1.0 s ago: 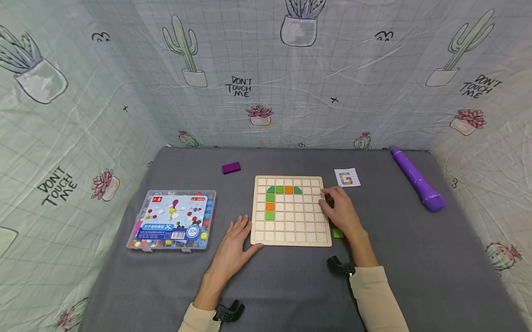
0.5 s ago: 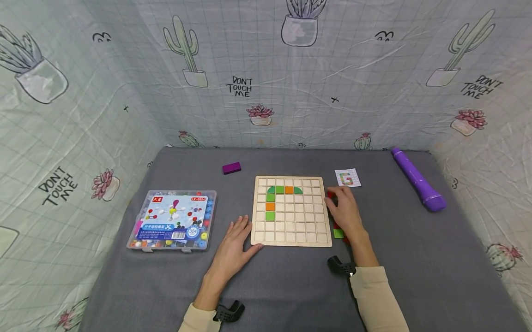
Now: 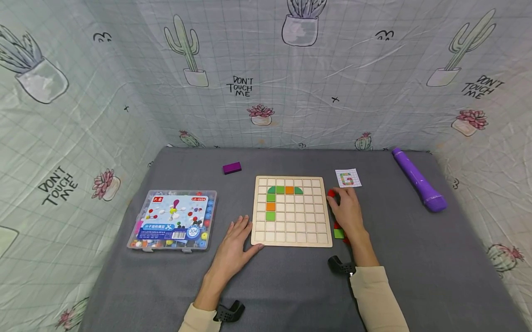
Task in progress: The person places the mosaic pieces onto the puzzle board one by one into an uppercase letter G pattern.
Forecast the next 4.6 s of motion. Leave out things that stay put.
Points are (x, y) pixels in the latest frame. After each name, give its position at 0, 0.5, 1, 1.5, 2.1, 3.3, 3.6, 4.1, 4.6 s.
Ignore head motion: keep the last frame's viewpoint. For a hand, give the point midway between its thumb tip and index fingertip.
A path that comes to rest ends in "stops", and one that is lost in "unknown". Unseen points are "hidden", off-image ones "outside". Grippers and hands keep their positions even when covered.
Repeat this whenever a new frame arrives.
red quarter-circle mosaic piece: (331, 194) (332, 197) (332, 196) (329, 196) (325, 195) (299, 204) (293, 206) (283, 213) (274, 220)
right hand: (329, 194) (331, 198) (329, 198) (331, 196) (327, 194) (301, 204) (295, 207) (285, 213) (275, 221)

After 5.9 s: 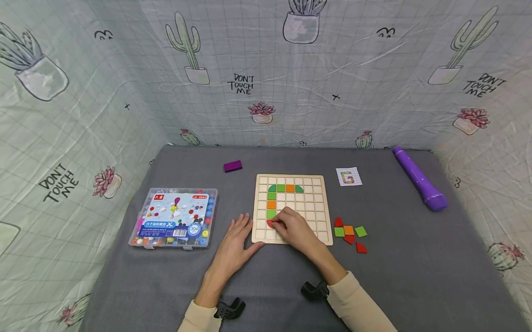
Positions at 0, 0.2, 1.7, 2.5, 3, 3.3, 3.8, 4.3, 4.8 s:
right hand: (270, 224) (271, 224) (294, 213) (318, 218) (329, 224) (334, 227) (339, 233) stops

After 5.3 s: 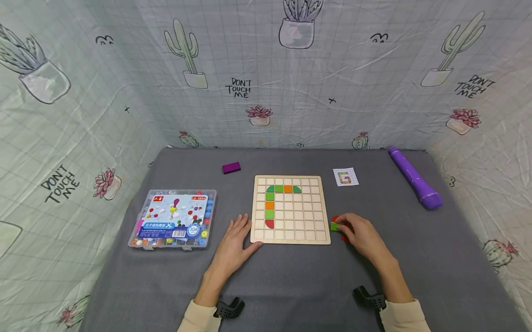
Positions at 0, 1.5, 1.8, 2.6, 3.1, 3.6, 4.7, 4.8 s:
green square mosaic piece: (334, 226) (300, 220) (294, 221) (282, 223) stops
right hand: (336, 227) (300, 221) (295, 222) (281, 224) (279, 224) (278, 225) (287, 222) (290, 222)

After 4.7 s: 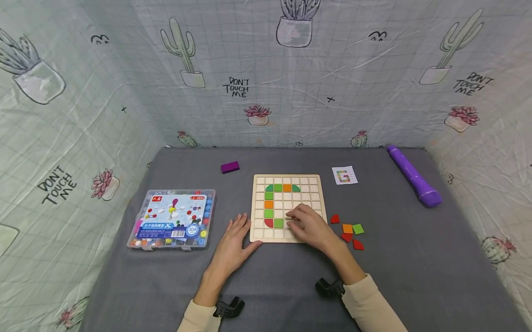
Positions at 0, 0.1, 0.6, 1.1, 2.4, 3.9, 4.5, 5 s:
orange square mosaic piece: (347, 228) (347, 228) (347, 228) hidden (347, 227) (342, 224) (329, 221) (317, 220)
right hand: (286, 221) (289, 221) (303, 219) (316, 219) (345, 227) (343, 225) (329, 220) (318, 220)

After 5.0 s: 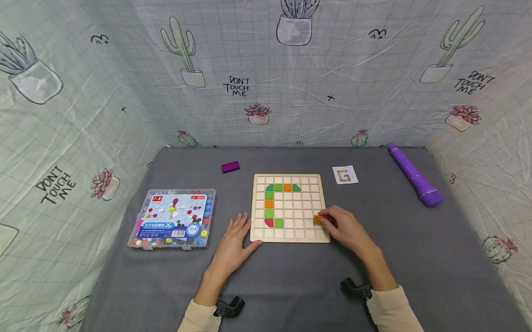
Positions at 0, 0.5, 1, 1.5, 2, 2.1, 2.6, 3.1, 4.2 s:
orange square mosaic piece: (318, 219) (305, 221) (296, 222) (289, 223) stops
right hand: (319, 220) (306, 221) (296, 223) (290, 224) (288, 223) (288, 223) (288, 223) (296, 221) (326, 220)

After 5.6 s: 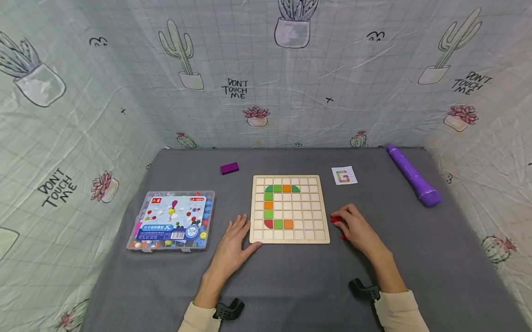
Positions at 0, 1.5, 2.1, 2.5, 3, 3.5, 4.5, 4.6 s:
red quarter-circle mosaic piece: (335, 219) (317, 220) (304, 222) (300, 223) stops
right hand: (333, 221) (315, 219) (302, 223) (298, 223) (295, 224) (295, 224) (306, 221) (309, 221)

